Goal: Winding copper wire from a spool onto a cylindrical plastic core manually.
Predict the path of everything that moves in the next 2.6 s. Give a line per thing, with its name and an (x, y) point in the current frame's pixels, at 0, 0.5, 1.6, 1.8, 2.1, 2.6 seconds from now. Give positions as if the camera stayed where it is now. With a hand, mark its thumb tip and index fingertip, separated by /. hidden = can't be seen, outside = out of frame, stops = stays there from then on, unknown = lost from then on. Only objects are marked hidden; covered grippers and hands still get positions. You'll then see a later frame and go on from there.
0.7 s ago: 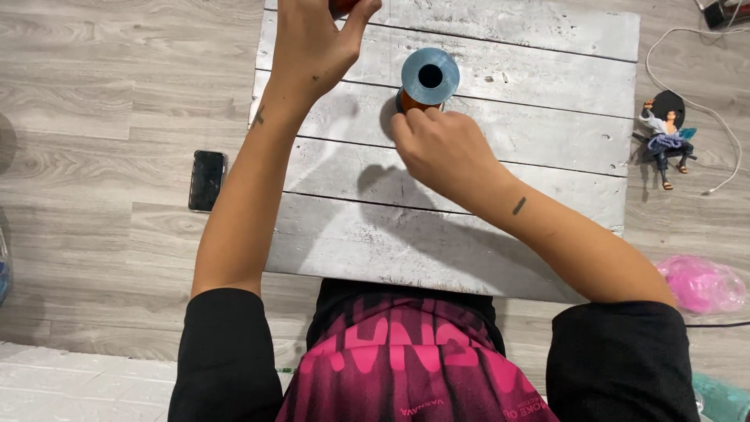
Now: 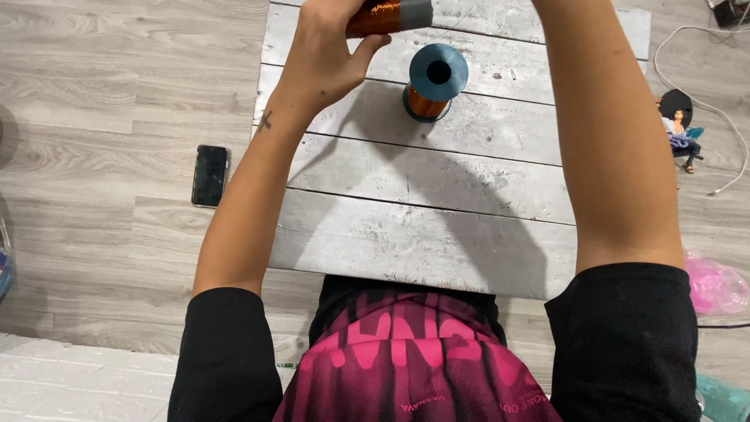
gray plastic core with copper winding: (384, 15) (379, 20) (330, 24) (356, 28) (410, 36) (427, 57)
thin copper wire strand: hidden (454, 30) (447, 110) (422, 128) (411, 91) hidden
left hand: (386, 36)/(381, 5) (391, 36)/(374, 14) (355, 4)/(318, 26) unknown

